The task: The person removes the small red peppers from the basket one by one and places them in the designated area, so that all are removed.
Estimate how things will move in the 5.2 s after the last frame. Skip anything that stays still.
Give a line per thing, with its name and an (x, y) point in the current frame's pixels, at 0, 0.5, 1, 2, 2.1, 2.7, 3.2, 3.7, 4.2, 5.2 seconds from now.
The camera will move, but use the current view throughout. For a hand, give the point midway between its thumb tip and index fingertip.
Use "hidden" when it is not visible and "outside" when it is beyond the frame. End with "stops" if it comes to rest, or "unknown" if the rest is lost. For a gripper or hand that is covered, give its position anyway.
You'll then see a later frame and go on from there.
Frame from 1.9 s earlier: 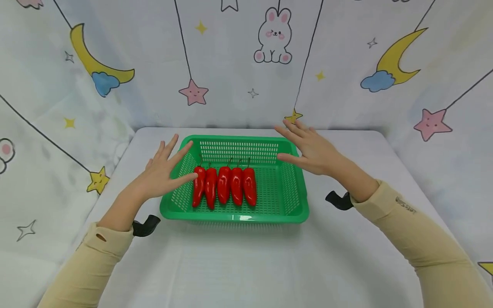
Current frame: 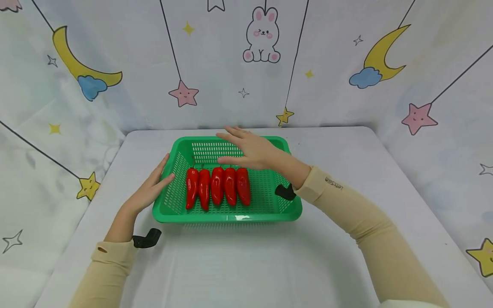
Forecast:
right hand: (219, 147) (210, 153) (205, 155) (194, 172) (193, 173) (191, 178) (188, 181) (187, 185) stops

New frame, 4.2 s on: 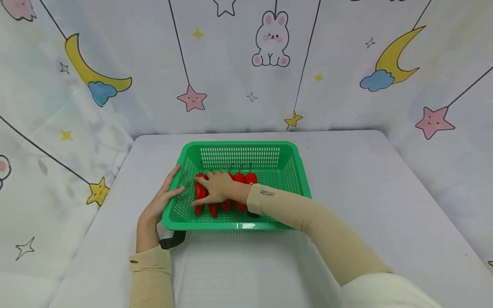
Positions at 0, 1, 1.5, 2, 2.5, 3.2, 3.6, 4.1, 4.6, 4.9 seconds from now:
red pepper: (200, 192) (200, 192) (200, 192) (199, 192) (200, 191) (200, 183) (205, 177) (211, 171) (221, 159) (229, 156)
right hand: (194, 190) (193, 190) (193, 189) (193, 190) (193, 187) (195, 178) (198, 172) (205, 165) (214, 155) (223, 152)

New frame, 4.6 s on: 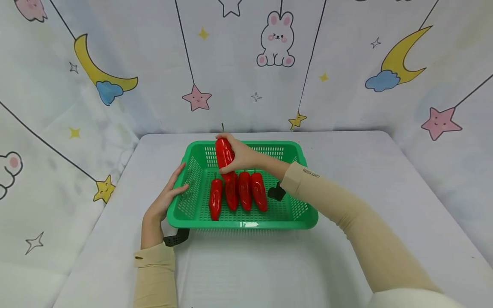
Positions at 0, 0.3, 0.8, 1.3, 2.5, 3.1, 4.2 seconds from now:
red pepper: (225, 158) (234, 155) (252, 152) (266, 154) (312, 157) (328, 160) (333, 172)
right hand: (218, 154) (228, 151) (246, 146) (261, 146) (309, 150) (326, 154) (331, 166)

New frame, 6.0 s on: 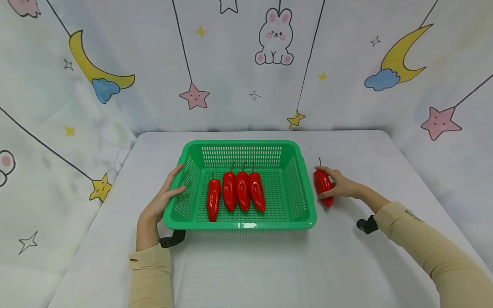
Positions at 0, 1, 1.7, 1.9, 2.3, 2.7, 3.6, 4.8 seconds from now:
right hand: (321, 183) (329, 169) (324, 151) (320, 149) (313, 144) (304, 142) (282, 141) (239, 143)

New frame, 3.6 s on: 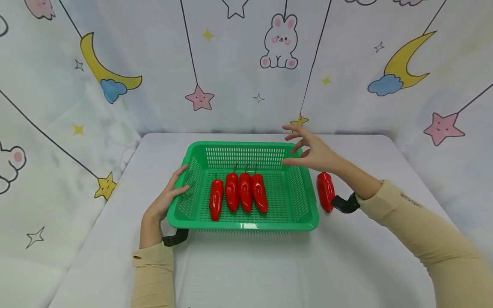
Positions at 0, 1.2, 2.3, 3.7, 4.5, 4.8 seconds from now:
right hand: (285, 143) (244, 144) (222, 151) (210, 179) (206, 188) (204, 191)

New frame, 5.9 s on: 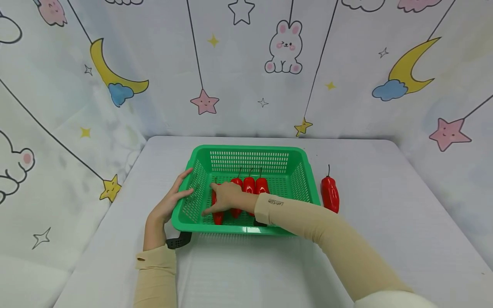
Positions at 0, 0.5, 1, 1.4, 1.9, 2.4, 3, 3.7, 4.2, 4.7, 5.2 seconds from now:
red pepper: (216, 204) (217, 205) (217, 201) (219, 194) (222, 186) (231, 179) (251, 176) (270, 174) (285, 172) (294, 172) (308, 175)
right hand: (207, 199) (209, 201) (210, 196) (210, 188) (212, 182) (222, 176) (241, 170) (261, 167) (275, 165) (284, 166) (298, 168)

